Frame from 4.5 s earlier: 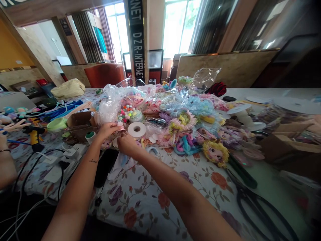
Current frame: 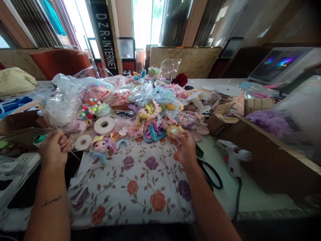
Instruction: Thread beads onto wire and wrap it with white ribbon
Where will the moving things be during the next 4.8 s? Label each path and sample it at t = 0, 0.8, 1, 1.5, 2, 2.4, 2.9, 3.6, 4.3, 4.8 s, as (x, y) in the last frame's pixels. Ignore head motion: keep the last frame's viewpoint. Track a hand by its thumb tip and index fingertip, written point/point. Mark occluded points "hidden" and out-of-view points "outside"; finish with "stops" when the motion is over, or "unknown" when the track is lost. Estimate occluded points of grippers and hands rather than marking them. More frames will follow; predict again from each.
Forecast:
small spool of thin white ribbon: (175, 134) (164, 140) (161, 142) (153, 146) (151, 148) (149, 153) (150, 154) (163, 144) stops
left hand: (66, 132)/(58, 142) (162, 168)/(157, 177) (157, 171)/(156, 180) (134, 144)/(135, 151) (123, 138)/(124, 143) (120, 137)/(117, 140) (123, 138)/(120, 142) (118, 138)/(117, 144) (115, 144)/(114, 150) (129, 149)/(128, 155)
right hand: (179, 133)/(183, 134) (159, 142)/(166, 140) (156, 144)/(163, 143) (151, 159)/(153, 143) (147, 155)/(151, 150) (147, 159)/(152, 156) (148, 158)/(155, 156) (158, 146)/(161, 141) (172, 141)/(172, 144) (147, 147)/(147, 152)

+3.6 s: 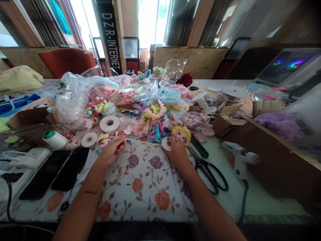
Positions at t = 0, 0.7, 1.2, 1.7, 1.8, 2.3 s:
left hand: (124, 136)/(123, 142) (121, 141)/(120, 148) (135, 147)/(133, 153) (123, 140)/(122, 143) (133, 146)/(132, 150) (132, 145)/(130, 147)
right hand: (163, 145)/(166, 141) (177, 141)/(177, 143) (153, 146)/(152, 151) (161, 141)/(158, 136) (152, 145)/(147, 137) (149, 149)/(146, 150)

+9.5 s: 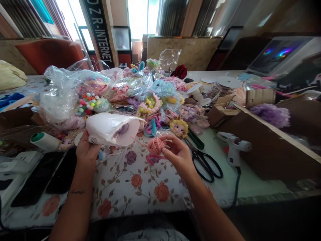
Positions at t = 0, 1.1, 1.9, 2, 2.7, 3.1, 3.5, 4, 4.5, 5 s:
white bubble mailer bag: (113, 129) (115, 127) (87, 125) (87, 125) (95, 127) (104, 127) (100, 113) (99, 110) (105, 112) (113, 122)
salmon pink yarn ball: (156, 146) (145, 147) (144, 146) (143, 145) (155, 128) (124, 120) (99, 121) (102, 118) stops
purple yarn ball: hidden hidden (134, 142) (134, 142) (134, 142) (134, 142) (134, 142) (135, 141) (136, 140) (126, 101)
left hand: (86, 129)/(91, 120) (87, 114)/(91, 109) (45, 121)/(61, 112) (56, 123)/(68, 115) (74, 124)/(84, 117) (82, 127)/(90, 119) (83, 126)/(90, 120) (86, 127)/(92, 121) (88, 128)/(92, 121) (88, 128)/(92, 122)
right hand: (160, 148)/(159, 140) (137, 156)/(143, 133) (139, 155)/(139, 136) (135, 155)/(134, 136) (159, 119)/(154, 121) (120, 127)/(119, 111) (115, 105)/(111, 102) (134, 139)/(132, 139) (139, 144)/(134, 135) (134, 112)/(129, 93)

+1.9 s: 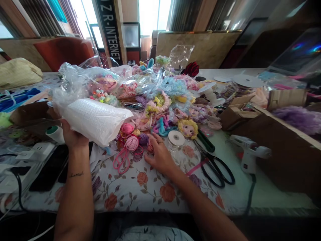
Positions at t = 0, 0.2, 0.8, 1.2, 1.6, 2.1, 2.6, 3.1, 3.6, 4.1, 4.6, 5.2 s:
white bubble mailer bag: (96, 120) (96, 120) (103, 124) (112, 123) (108, 110) (108, 106) (113, 109) (121, 119) (118, 111) (114, 104) (122, 118) (120, 104)
salmon pink yarn ball: (151, 145) (150, 143) (164, 127) (135, 118) (108, 118) (110, 115) (113, 114) (112, 114) (112, 114) (111, 114) hidden hidden
purple yarn ball: (143, 140) (143, 140) (143, 140) (143, 140) (143, 140) (142, 139) (143, 139) (139, 98) (112, 116) hidden hidden hidden
light pink yarn ball: (132, 143) (132, 143) (132, 143) (132, 143) (132, 143) (132, 143) (132, 143) (132, 143) (132, 143) (135, 140) (154, 111) (118, 112)
left hand: (59, 116)/(73, 107) (68, 118)/(79, 110) (85, 119)/(94, 113) (91, 122)/(99, 116) (93, 122)/(99, 116) (95, 123)/(100, 117) (97, 124)/(101, 118) (97, 124)/(101, 118) (95, 123)/(100, 117) (95, 123)/(100, 117) (94, 123)/(99, 117) (98, 123)/(102, 117)
right hand: (145, 154)/(147, 135) (141, 153)/(141, 134) (170, 119)/(163, 120) (130, 124)/(130, 108) (126, 102)/(122, 99) (141, 137)/(139, 137) (146, 143)/(141, 133) (145, 110)/(141, 90) (135, 109)/(133, 107) (137, 146)/(134, 135) (149, 121)/(150, 103) (140, 105)/(139, 102)

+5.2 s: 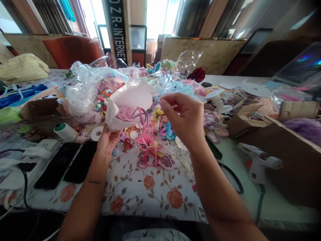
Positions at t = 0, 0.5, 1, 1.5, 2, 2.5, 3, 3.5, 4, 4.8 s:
white bubble mailer bag: (128, 105) (126, 105) (133, 117) (128, 105) (132, 108) (130, 105) (129, 96) (135, 98) (131, 97) (132, 101)
hot pink yarn ball: (146, 141) (143, 141) (168, 125) (145, 110) (155, 120) (135, 98) (135, 100) (140, 104) (137, 103) (139, 105)
left hand: (106, 123)/(110, 117) (105, 124)/(110, 118) (106, 123)/(111, 117) (106, 123)/(112, 117) (104, 123)/(110, 116) (113, 124)/(122, 118) (113, 124)/(120, 118) (113, 124)/(120, 118) (111, 123)/(118, 117) (114, 124)/(121, 118)
right hand: (157, 109)/(153, 105) (140, 150)/(140, 133) (165, 128)/(160, 123) (150, 91)/(144, 89) (160, 124)/(154, 132) (144, 95)/(139, 91) (144, 145)/(144, 143) (149, 144)/(151, 138) (154, 146)/(154, 149) (145, 85)/(146, 91)

